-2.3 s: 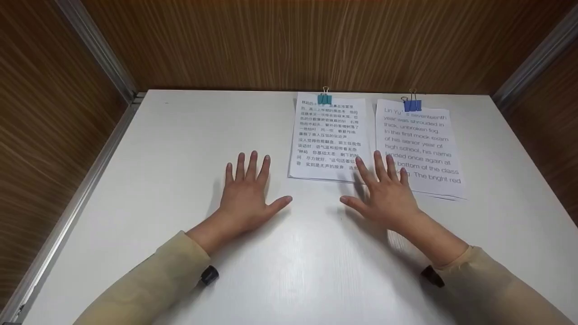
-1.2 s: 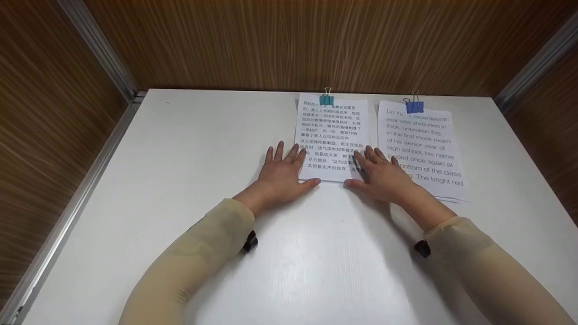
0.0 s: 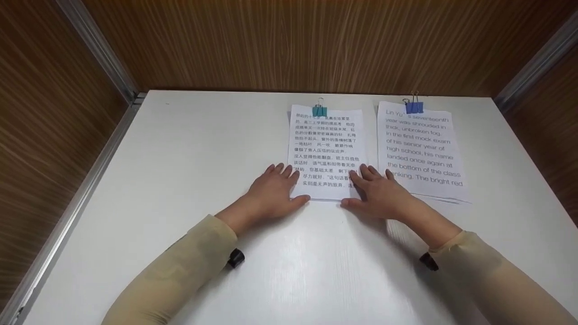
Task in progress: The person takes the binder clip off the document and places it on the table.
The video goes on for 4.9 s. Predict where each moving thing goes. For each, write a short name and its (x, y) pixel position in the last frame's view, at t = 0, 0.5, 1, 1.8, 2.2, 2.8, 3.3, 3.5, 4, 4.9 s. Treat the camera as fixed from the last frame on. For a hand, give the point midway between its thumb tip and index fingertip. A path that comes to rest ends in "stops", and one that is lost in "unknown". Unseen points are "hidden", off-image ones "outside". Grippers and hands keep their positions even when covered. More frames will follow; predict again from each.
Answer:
paper stack with Chinese text: (326, 151) (323, 166) (322, 181) (321, 193) stops
teal binder clip: (320, 111) (315, 123) (311, 135) (311, 143) stops
left hand: (308, 182) (304, 200) (300, 219) (298, 232) stops

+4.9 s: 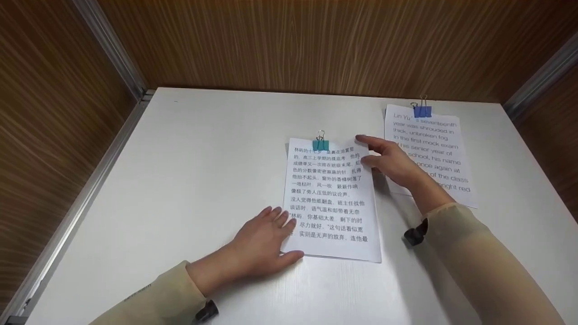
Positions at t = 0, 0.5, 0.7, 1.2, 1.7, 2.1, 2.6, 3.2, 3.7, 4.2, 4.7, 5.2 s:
paper stack with Chinese text: (330, 197) (330, 197) (329, 196) (328, 199) (325, 207) (325, 208) (326, 214) (333, 212) (333, 209) (333, 209) (332, 201) (333, 202)
teal binder clip: (321, 144) (320, 142) (319, 138) (317, 135) (311, 143) (309, 145) (306, 141) (231, 141) (212, 160) (210, 165) stops
left hand: (303, 233) (304, 234) (305, 230) (301, 148) (313, 120) (316, 123) (310, 118) (234, 121) (215, 140) (215, 144) (231, 138) (294, 187)

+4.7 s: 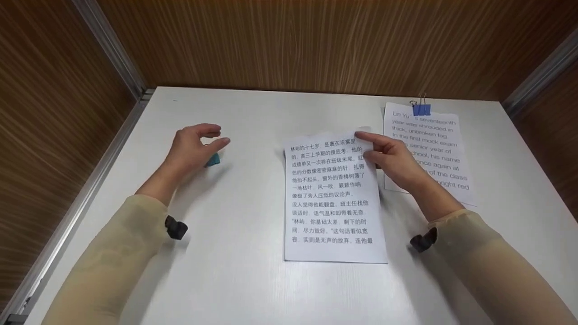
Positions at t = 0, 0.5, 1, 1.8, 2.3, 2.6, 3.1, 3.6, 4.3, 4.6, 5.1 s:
paper stack with Chinese text: (332, 196) (333, 198) (331, 199) (275, 198) (265, 199) (264, 194) stops
paper stack with English text: (427, 151) (427, 151) (427, 151) (427, 151) (427, 151) (427, 151) (427, 151) (428, 152) (420, 154) (401, 160) (374, 172)
blue binder clip: (421, 109) (421, 109) (421, 109) (421, 109) (421, 109) (421, 109) (421, 109) (421, 109) (414, 111) (395, 116) (369, 124)
left hand: (231, 134) (294, 183) (309, 211) (252, 214) (247, 212) (294, 198) (378, 196) (398, 199) (390, 206) (372, 218) (347, 235)
right hand: (364, 142) (367, 153) (370, 212) (314, 209) (314, 204) (361, 191) (433, 194) (449, 201) (442, 206) (426, 213) (406, 228)

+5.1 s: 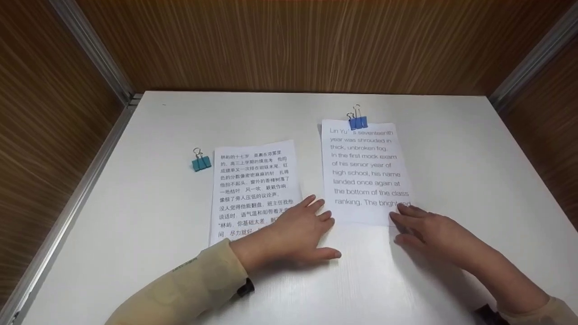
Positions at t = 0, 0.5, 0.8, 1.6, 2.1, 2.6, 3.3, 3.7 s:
paper stack with English text: (365, 171) (355, 180) (354, 180) (355, 180) (355, 180) (356, 178) (358, 177) (361, 176)
blue binder clip: (359, 123) (347, 130) (345, 130) (345, 130) (345, 130) (345, 130) (345, 127) (350, 120)
left hand: (340, 235) (330, 249) (330, 250) stops
right hand: (399, 224) (390, 237) (391, 238) (404, 136) (390, 129) (389, 129) (387, 132) (395, 127)

